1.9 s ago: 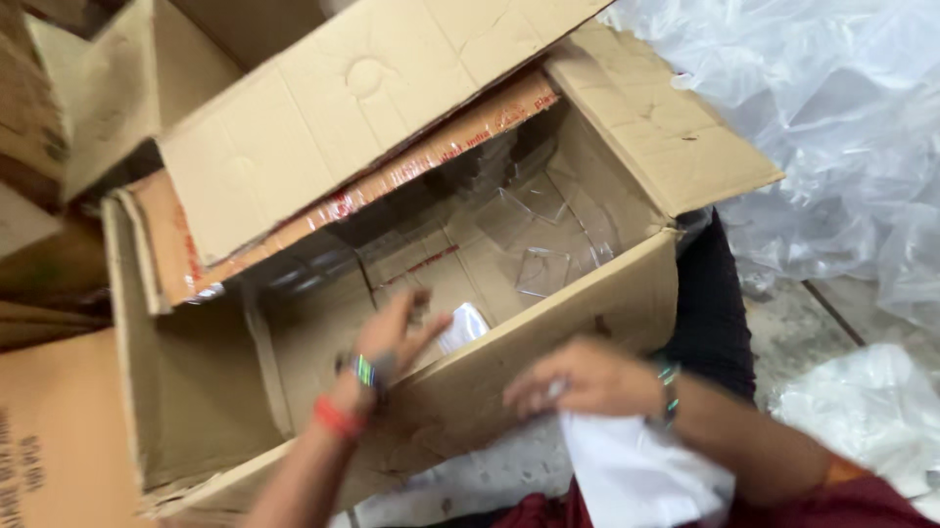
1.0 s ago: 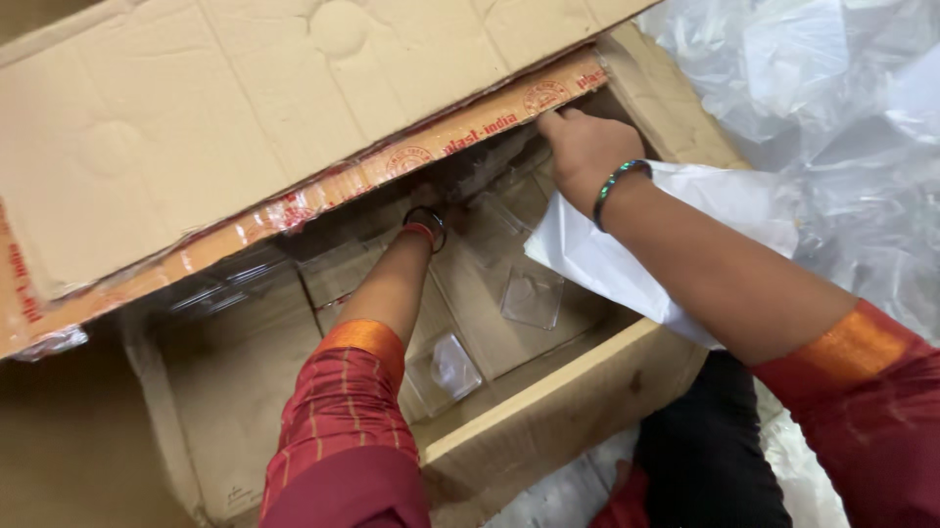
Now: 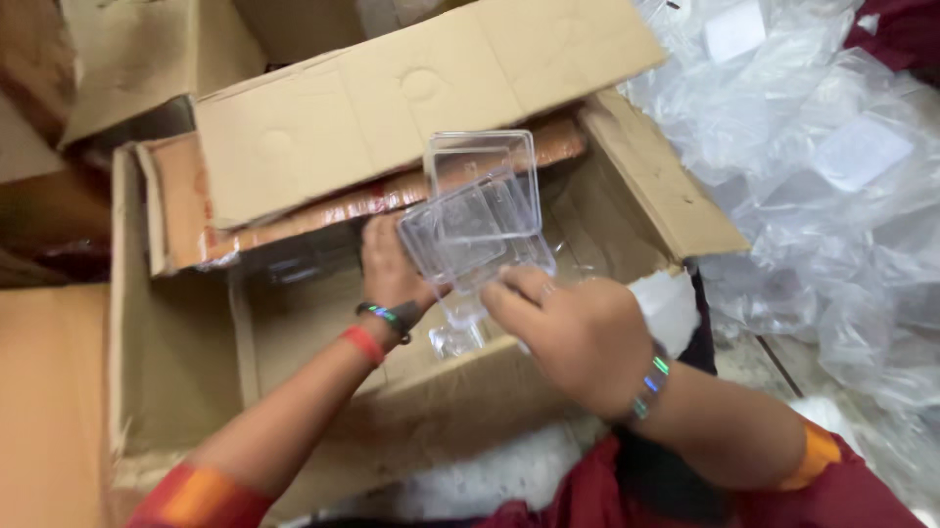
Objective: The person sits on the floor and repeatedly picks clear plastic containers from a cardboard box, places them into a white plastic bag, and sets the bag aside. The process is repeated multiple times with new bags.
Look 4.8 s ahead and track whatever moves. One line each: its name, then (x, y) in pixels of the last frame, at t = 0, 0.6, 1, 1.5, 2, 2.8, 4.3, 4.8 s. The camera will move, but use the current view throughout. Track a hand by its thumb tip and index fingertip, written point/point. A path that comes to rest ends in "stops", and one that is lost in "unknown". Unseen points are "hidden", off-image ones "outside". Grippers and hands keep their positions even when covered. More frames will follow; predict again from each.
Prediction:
stack of clear plastic containers: (463, 246) (578, 501) (555, 449) (562, 470) stops
clear square plastic lid: (483, 185) (615, 494) (571, 433) (666, 422) (635, 514) (760, 304) (621, 291) (625, 296)
white plastic bag: (664, 308) outside outside outside outside (717, 407) (639, 404) (644, 407)
left hand: (460, 274)/(401, 215) (568, 511)/(515, 444) (544, 468)/(506, 409) (558, 483)/(525, 425) outside/(557, 453) (558, 223)/(542, 229) (604, 298)/(594, 226) (604, 310)/(602, 245)
right hand: (529, 327)/(497, 296) outside (609, 503)/(583, 484) (681, 456)/(669, 448) (694, 491)/(666, 486) (832, 332)/(743, 257) (611, 321)/(642, 260) (611, 330)/(648, 260)

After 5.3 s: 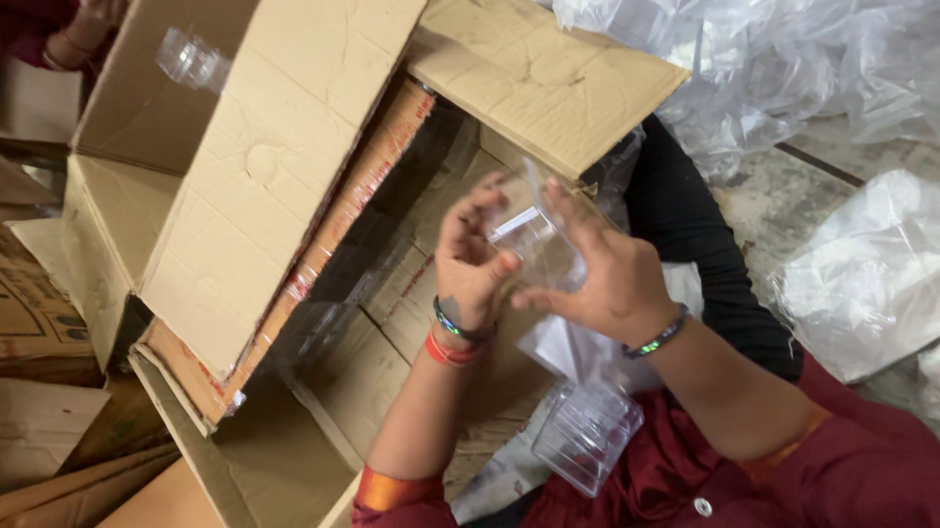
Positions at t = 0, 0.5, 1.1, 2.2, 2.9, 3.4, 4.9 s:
clear square plastic lid: (546, 227) (505, 420) (577, 402) hidden hidden hidden hidden
clear square plastic container: (526, 238) (500, 431) (579, 407) hidden hidden hidden hidden
clear square plastic container: hidden hidden hidden (486, 254) (446, 239) (503, 330) (549, 259)
clear square plastic lid: (471, 268) (471, 268) (471, 268) (471, 268) (478, 173) (574, 250) (565, 227)
white plastic bag: (595, 345) (710, 334) (662, 349) (713, 334) (660, 340) (633, 349) (617, 292)
open cardboard box: (389, 286) (389, 286) (389, 286) (454, 317) (421, 296) (405, 310) (405, 310)
left hand: (514, 260)/(494, 196) (489, 444)/(454, 399) (567, 411)/(519, 387) (465, 255)/(463, 252) (481, 230)/(488, 238) (537, 299)/(545, 310) (560, 329)/(505, 208)
right hand: (521, 292)/(558, 181) (621, 274)/(598, 243) (580, 307)/(578, 299) (647, 291)/(611, 271) (594, 277)/(557, 220) (637, 288)/(555, 188) (568, 232)/(556, 162)

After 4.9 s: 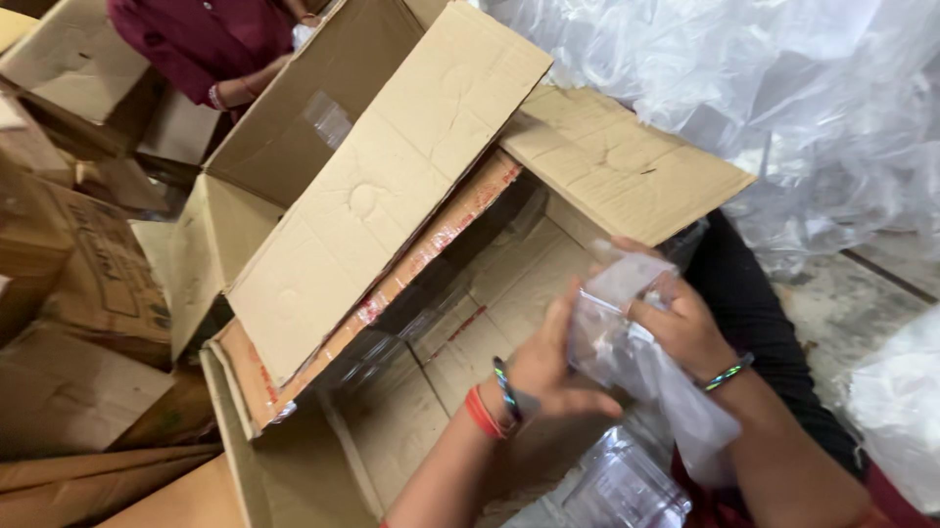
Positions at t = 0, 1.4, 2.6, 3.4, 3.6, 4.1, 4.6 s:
clear square plastic container: (602, 330) (563, 422) (565, 446) (577, 434) (575, 435) (575, 437) (528, 505)
clear square plastic lid: (624, 301) (554, 464) (581, 513) (585, 498) (591, 498) (592, 496) outside
white plastic bag: (668, 374) (687, 504) outside outside outside (695, 523) (755, 483)
left hand: (606, 401)/(566, 275) (642, 518)/(563, 377) outside/(570, 418) outside/(567, 396) outside/(569, 407) outside/(516, 392) (483, 527)/(475, 465)
right hand: (623, 308)/(618, 242) (634, 492)/(584, 390) (641, 512)/(588, 422) (657, 503)/(608, 407) (663, 512)/(607, 414) (652, 523)/(602, 426) (699, 374)/(688, 350)

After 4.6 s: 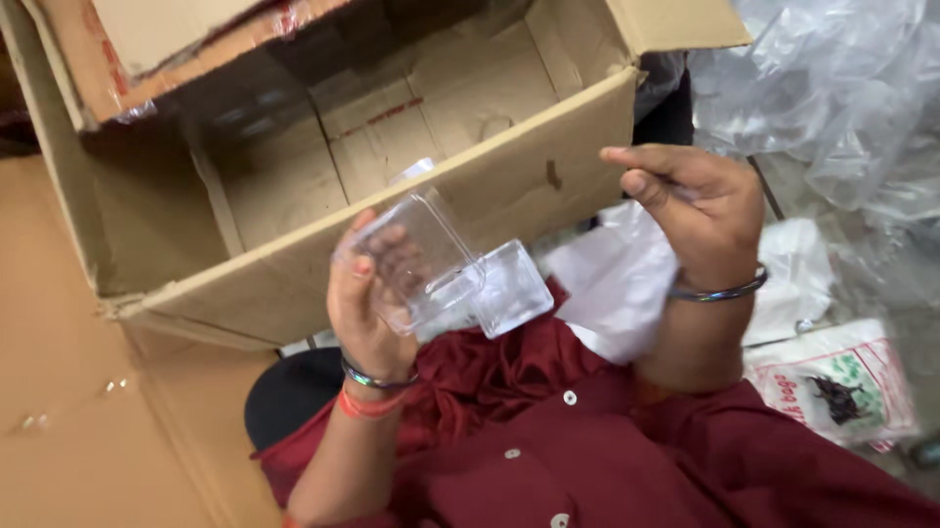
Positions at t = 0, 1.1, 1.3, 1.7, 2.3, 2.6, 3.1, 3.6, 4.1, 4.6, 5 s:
white plastic bag: (614, 282) (560, 434) (556, 429) (552, 426) (563, 425) (536, 370) (502, 324) (504, 318) (648, 199) hidden hidden
white plastic bag: hidden hidden hidden hidden hidden hidden hidden hidden (641, 355) (653, 117) (551, 382)
left hand: (369, 266)/(372, 221) (541, 387)/(534, 378) (511, 385)/(509, 377) (517, 383)/(510, 370) (476, 367)/(494, 361) (429, 316)/(431, 313) (437, 269)/(427, 232) (435, 267)/(432, 248) (467, 314)/(430, 290) (461, 303)/(404, 270) (526, 323)/(522, 321)
right hand: (617, 187)/(617, 164) (558, 393)/(543, 368) (560, 361)/(549, 363) (543, 369)/(539, 360) (602, 382)/(585, 389) (544, 308)/(554, 298) (539, 277)/(524, 252) (535, 278)/(528, 255) (703, 202)/(671, 200) outside (553, 362)/(536, 326)

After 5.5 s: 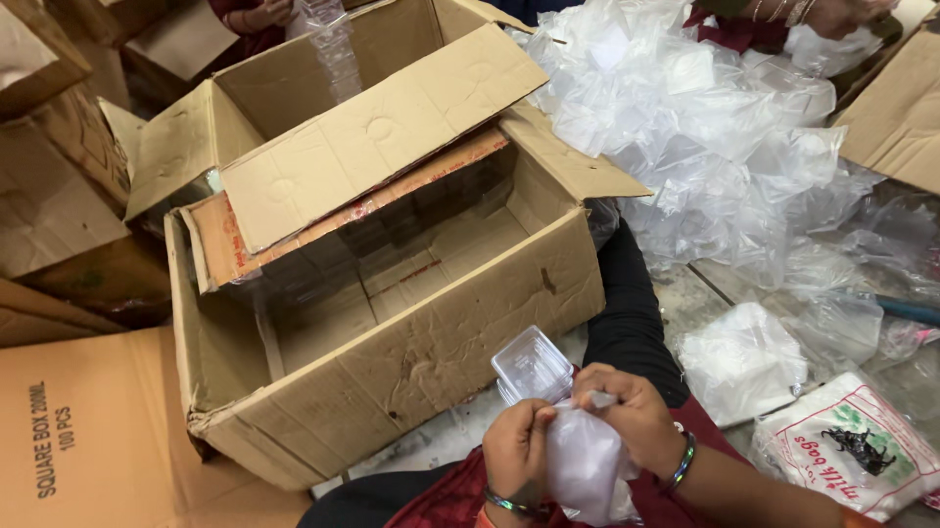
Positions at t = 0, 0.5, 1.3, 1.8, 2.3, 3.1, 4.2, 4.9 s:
stack of clear plastic containers: (532, 368) (532, 368) (532, 368) (532, 368) (532, 368) (540, 400) (502, 381) (522, 395)
white plastic bag: (587, 459) (583, 460) (559, 415) (575, 418) (563, 460) (653, 250) hidden hidden
left hand: (547, 408)/(547, 412) (488, 398)/(495, 398) (497, 393)/(490, 369) (511, 407)/(506, 383) (491, 411)/(494, 402) (574, 487)/(557, 439) (492, 379)/(490, 368) (516, 383)/(504, 369)
right hand: (583, 405)/(579, 408) (594, 414)/(588, 400) (574, 376)/(556, 350) (576, 374)/(566, 364) (590, 444)/(582, 435) (633, 216)/(624, 203) (539, 348)/(529, 352) (525, 380)/(517, 382)

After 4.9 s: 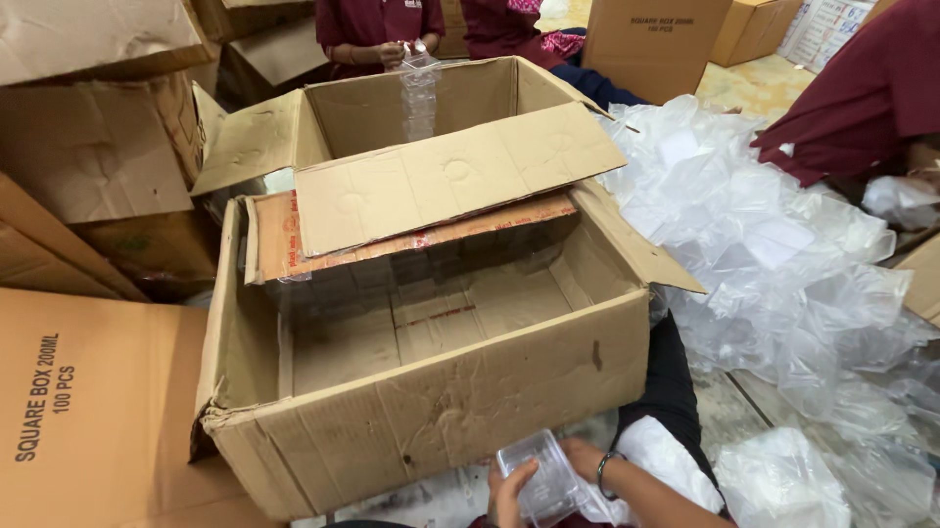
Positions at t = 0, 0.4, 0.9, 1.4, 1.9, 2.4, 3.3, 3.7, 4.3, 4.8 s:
stack of clear plastic containers: (538, 474) (517, 450) (523, 486) (526, 494) (525, 489) (524, 492) (537, 487) (525, 480) (537, 468) (537, 468)
white plastic bag: (599, 502) (578, 503) (583, 507) (583, 514) (580, 515) (590, 507) outside outside outside (568, 515)
left hand: (530, 458)/(518, 439) (509, 435)/(501, 431) (472, 446)/(484, 451) (489, 450)/(508, 455) (492, 447)/(509, 452) (470, 462)/(480, 464) (543, 522)/(489, 481) (513, 482)/(465, 458) (570, 526)/(567, 524) (536, 491)/(531, 493)
right hand: (539, 457)/(529, 457) (523, 447)/(513, 434) (519, 448)/(507, 443) (542, 479)/(535, 475) (530, 456)/(523, 453) (538, 453)/(536, 456) (578, 512)/(572, 475) (556, 478)/(554, 465) (592, 492)/(578, 474) (569, 491)/(559, 475)

